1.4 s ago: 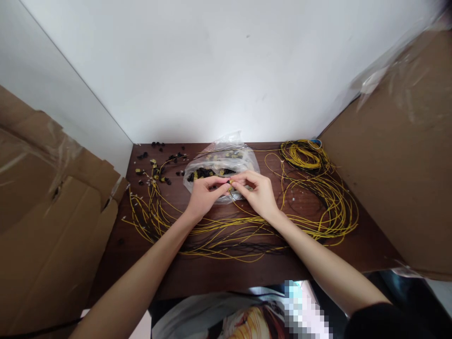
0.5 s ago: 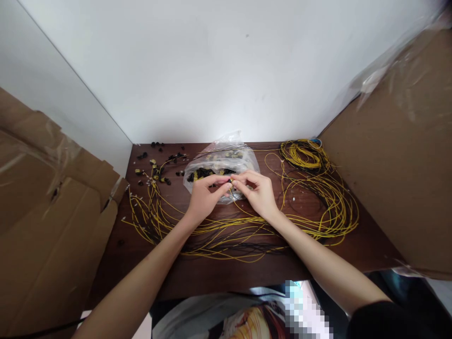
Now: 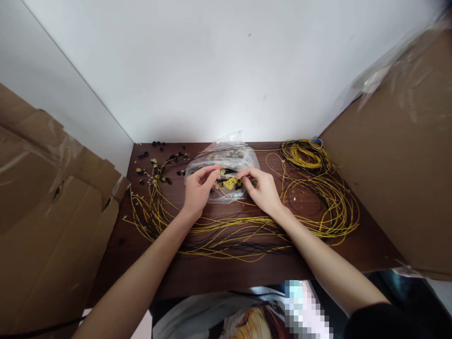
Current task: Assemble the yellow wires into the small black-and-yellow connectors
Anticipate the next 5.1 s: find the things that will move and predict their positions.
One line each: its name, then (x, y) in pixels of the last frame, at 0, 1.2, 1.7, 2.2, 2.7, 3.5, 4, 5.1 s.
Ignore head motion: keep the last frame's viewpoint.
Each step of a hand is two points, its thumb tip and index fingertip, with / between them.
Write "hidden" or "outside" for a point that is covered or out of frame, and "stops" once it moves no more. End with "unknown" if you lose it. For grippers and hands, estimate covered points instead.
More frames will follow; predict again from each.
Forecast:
yellow wire: (244, 203) (244, 203) (244, 203) (245, 204) (240, 212) (236, 211) (239, 212) (242, 210)
small black-and-yellow connector: (221, 171) (221, 172) (216, 174) (214, 184) (230, 180) (230, 179) (231, 182) (231, 184)
left hand: (219, 173)/(222, 167) (218, 173)/(222, 169) (215, 174)/(221, 172) (216, 187)/(217, 186) (231, 183)/(230, 183) (228, 179)/(233, 175) (232, 184)/(232, 180) (231, 185)/(233, 182)
right hand: (246, 178)/(237, 179) (243, 187)/(235, 186) (241, 187)/(234, 187) (241, 187)/(234, 187) (238, 182)/(232, 179) (240, 181)/(231, 177) (236, 182)/(235, 180) (238, 184)/(234, 184)

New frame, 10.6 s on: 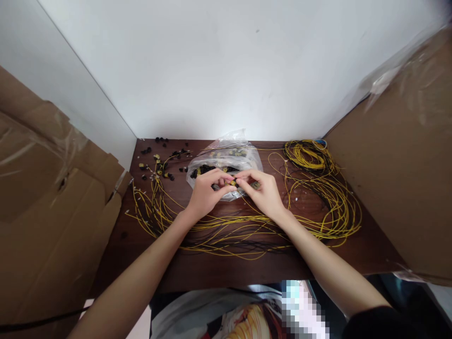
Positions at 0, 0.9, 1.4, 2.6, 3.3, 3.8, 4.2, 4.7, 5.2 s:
yellow wire: (249, 208) (248, 209) (249, 209) (250, 209) (252, 209) (252, 208) (251, 197) (259, 165) (266, 118)
small black-and-yellow connector: (234, 183) (233, 181) (233, 181) (233, 182) (233, 183) (233, 182) (224, 173) (175, 147) (131, 131)
left hand: (236, 188)/(235, 182) (233, 183)/(237, 177) (233, 184)/(239, 177) (235, 186)/(237, 177) (236, 187)/(235, 182) (237, 187)/(241, 178) (228, 178)/(228, 169) (181, 148)/(176, 138) (136, 129)/(127, 123)
right hand: (239, 181)/(234, 180) (238, 180)/(236, 181) (239, 180)/(238, 183) (236, 179)/(236, 181) (236, 179)/(234, 182) (237, 179)/(232, 187) (231, 185)/(226, 182) (266, 167)/(254, 174) (378, 102)/(362, 106)

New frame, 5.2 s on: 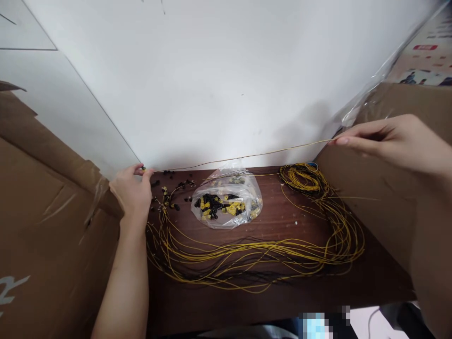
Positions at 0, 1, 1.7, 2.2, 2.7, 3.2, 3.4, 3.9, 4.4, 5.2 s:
yellow wire: (258, 154) (260, 174) (263, 176) stops
small black-and-yellow connector: (146, 170) (166, 180) (166, 189) hidden hidden hidden hidden hidden hidden hidden
left hand: (152, 169)/(144, 164) (172, 178)/(171, 174) (172, 207)/(171, 199) (166, 199)/(168, 192) (169, 203)/(164, 192) (166, 200)/(163, 198) (167, 198)/(164, 197) (165, 197)/(166, 190) (166, 197)/(167, 191) (166, 196)/(165, 199)
right hand: (340, 144)/(333, 143) (283, 177)/(287, 162) (222, 229)/(224, 232) stops

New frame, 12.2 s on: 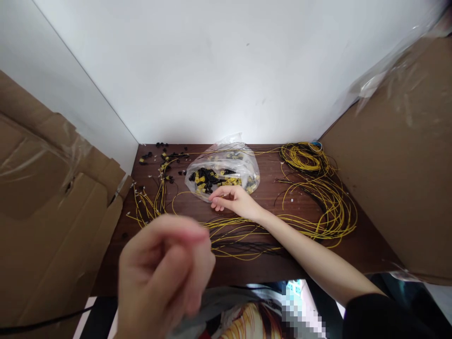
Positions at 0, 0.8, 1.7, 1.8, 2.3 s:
yellow wire: (185, 192) (184, 191) (203, 185) stops
left hand: (193, 222)/(200, 219) (175, 196)/(178, 192) (181, 199)/(184, 198) stops
right hand: (211, 201)/(209, 201) (213, 197)/(211, 194) (273, 147)/(267, 145) (285, 144)/(279, 142) (251, 164)/(242, 161)

